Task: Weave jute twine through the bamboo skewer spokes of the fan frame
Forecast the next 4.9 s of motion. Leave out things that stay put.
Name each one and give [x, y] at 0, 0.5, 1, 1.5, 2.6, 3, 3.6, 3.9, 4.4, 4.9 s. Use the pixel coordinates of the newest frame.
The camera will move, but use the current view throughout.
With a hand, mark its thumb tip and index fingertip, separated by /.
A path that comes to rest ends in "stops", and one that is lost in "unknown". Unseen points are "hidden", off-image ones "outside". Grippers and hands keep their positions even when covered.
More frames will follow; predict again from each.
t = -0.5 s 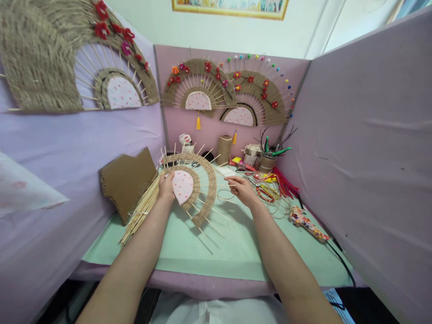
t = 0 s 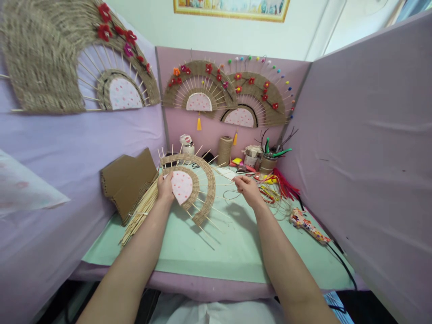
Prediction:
half-woven fan frame with bamboo spokes: [194, 182] [194, 181] [198, 181] [198, 174] [187, 167] [187, 167] [190, 168] [188, 167] stops
strand of jute twine: [228, 186] [230, 188] [227, 193] [230, 190] [230, 188] [228, 190] [226, 197] [226, 198] [229, 198] [227, 202]
left hand: [174, 172]/[170, 174] [173, 173]/[170, 175] [182, 175]/[185, 174] [194, 181]/[196, 176] [191, 177]/[188, 171] [191, 177]/[188, 171] [194, 177]/[193, 172] stops

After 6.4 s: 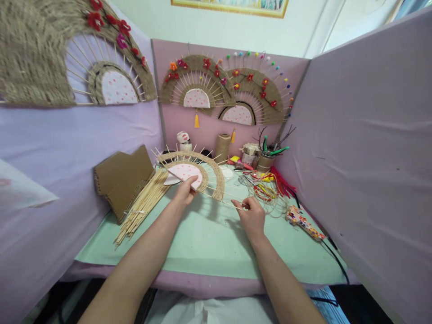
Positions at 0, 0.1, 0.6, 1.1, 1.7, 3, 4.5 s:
half-woven fan frame with bamboo spokes: [193, 170] [193, 170] [195, 170] [207, 176] [202, 174] [206, 175] [209, 184]
strand of jute twine: [233, 202] [232, 201] [233, 203] [234, 206] [227, 209] [237, 201] [241, 199]
left hand: [198, 177]/[196, 172] [198, 177]/[196, 172] [197, 177]/[196, 172] [207, 183]/[209, 178] [203, 180]/[204, 175] [202, 182]/[203, 177] [198, 188]/[204, 181]
right hand: [235, 200]/[243, 209] [235, 201]/[242, 208] [235, 202]/[235, 205] [233, 202]/[235, 212] [229, 205]/[227, 214] [240, 201]/[241, 208] [243, 199]/[244, 205]

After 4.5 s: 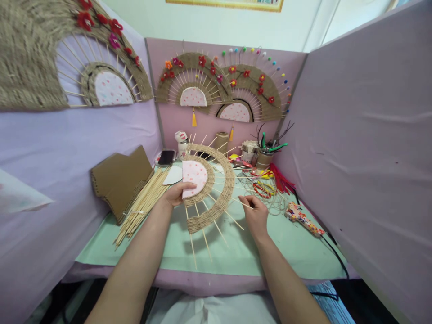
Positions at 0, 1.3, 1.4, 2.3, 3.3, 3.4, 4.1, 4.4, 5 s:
half-woven fan frame with bamboo spokes: [207, 183] [206, 187] [209, 189] [196, 195] [202, 205] [203, 205] [199, 205] [191, 199] [192, 200]
strand of jute twine: [239, 197] [239, 200] [239, 199] [233, 203] [238, 201] [239, 201] [241, 197] [235, 180] [242, 171]
left hand: [196, 187]/[202, 180] [191, 191]/[199, 186] [194, 194]/[202, 188] [183, 194]/[187, 184] [188, 202]/[196, 193] [189, 199]/[196, 191] [188, 198]/[194, 191] [180, 191]/[186, 187] [181, 192]/[187, 188]
right hand: [241, 197]/[242, 203] [240, 200]/[240, 203] [241, 198]/[240, 203] [235, 204]/[234, 206] [240, 201]/[239, 204] [240, 201]/[241, 205] [244, 198]/[242, 199] [238, 179]/[238, 181] [244, 169]/[242, 171]

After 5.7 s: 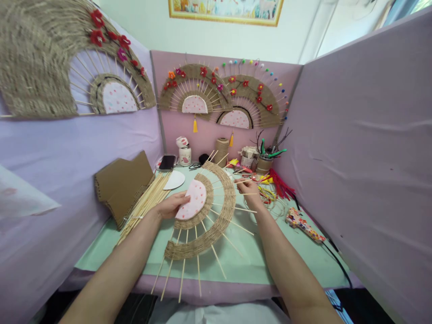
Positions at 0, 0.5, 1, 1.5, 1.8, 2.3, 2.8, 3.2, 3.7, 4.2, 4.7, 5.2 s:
half-woven fan frame with bamboo spokes: [205, 209] [206, 212] [208, 216] [210, 220] [209, 222] [210, 228] [211, 232] [210, 232] [211, 231] [210, 241] [211, 234] [212, 223]
strand of jute twine: [238, 183] [244, 178] [249, 177] [241, 184] [242, 181] [250, 179] [251, 179] [251, 180] [242, 188] [243, 185] [251, 179] [243, 180]
left hand: [192, 198]/[197, 192] [197, 198]/[200, 190] [198, 202]/[202, 193] [199, 205]/[205, 195] [199, 207]/[206, 197] [201, 212]/[208, 202] [203, 215]/[210, 206] [203, 214]/[210, 205] [203, 215]/[210, 205] [204, 222]/[213, 213] [203, 216]/[211, 207] [203, 208]/[208, 198]
right hand: [236, 180]/[235, 183] [245, 176]/[244, 178] [250, 176]/[249, 178] [235, 183]/[235, 187] [239, 182]/[240, 185] [249, 177]/[250, 181] [250, 177]/[253, 183] [249, 179]/[251, 185] [233, 190]/[235, 190] [245, 184]/[243, 186] [259, 173]/[252, 180] [245, 179]/[243, 179]

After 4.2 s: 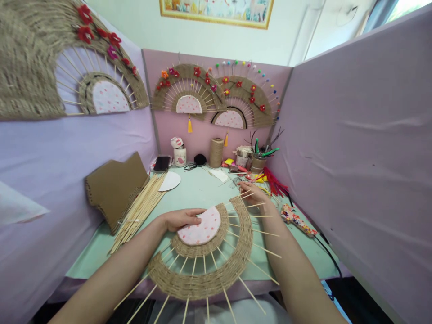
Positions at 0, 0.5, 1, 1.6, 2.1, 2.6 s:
half-woven fan frame with bamboo spokes: [208, 241] [209, 234] [210, 223] [210, 220] [209, 216] [208, 215]
strand of jute twine: [239, 184] [247, 178] [239, 179] [238, 183] [239, 180] [244, 180]
left hand: [201, 223]/[210, 213] [200, 217]/[207, 207] [200, 208]/[205, 198] [200, 205]/[204, 196] [199, 199]/[200, 192] [198, 199]/[199, 191]
right hand: [240, 184]/[239, 185] [254, 172]/[248, 179] [240, 178]/[238, 179] [232, 184]/[231, 180] [235, 182]/[234, 182] [244, 177]/[245, 180]

